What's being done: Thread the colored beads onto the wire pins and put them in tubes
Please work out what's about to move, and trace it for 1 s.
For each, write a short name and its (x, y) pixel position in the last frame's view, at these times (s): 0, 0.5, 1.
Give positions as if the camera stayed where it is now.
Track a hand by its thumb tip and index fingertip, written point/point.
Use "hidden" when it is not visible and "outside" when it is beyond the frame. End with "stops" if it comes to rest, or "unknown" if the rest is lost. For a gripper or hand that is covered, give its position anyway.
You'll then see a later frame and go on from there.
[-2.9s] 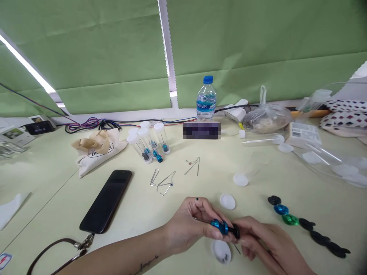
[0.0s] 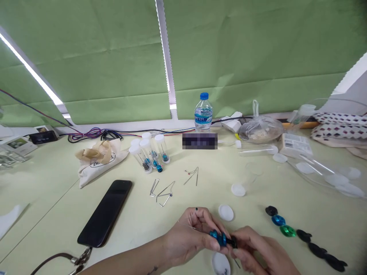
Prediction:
wire pin with blue beads and black end knob: (220, 238) (220, 236) (215, 227)
left hand: (221, 252)/(214, 233) (223, 249)/(215, 231) (218, 235)/(211, 222)

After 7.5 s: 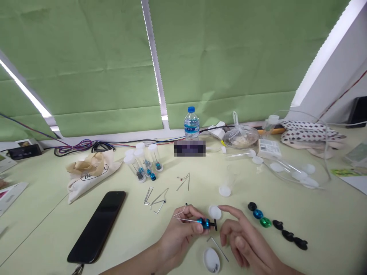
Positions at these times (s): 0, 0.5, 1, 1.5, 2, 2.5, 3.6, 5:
right hand: (237, 234)/(220, 210) (241, 230)/(226, 207) (239, 231)/(222, 210) (236, 230)/(219, 213) (235, 231)/(214, 216) (238, 239)/(215, 219) (238, 242)/(214, 221) (238, 236)/(217, 217)

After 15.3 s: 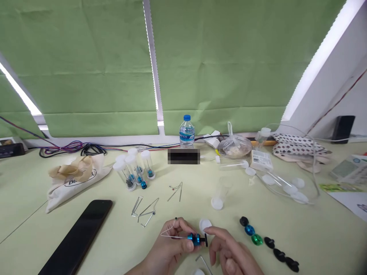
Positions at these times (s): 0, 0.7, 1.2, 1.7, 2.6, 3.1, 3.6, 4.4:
right hand: (228, 258)/(205, 230) (227, 258)/(206, 233) (226, 257)/(205, 233) (228, 257)/(206, 232) (232, 259)/(208, 232) (214, 155)/(216, 145) (194, 154)/(193, 148) (217, 256)/(208, 233)

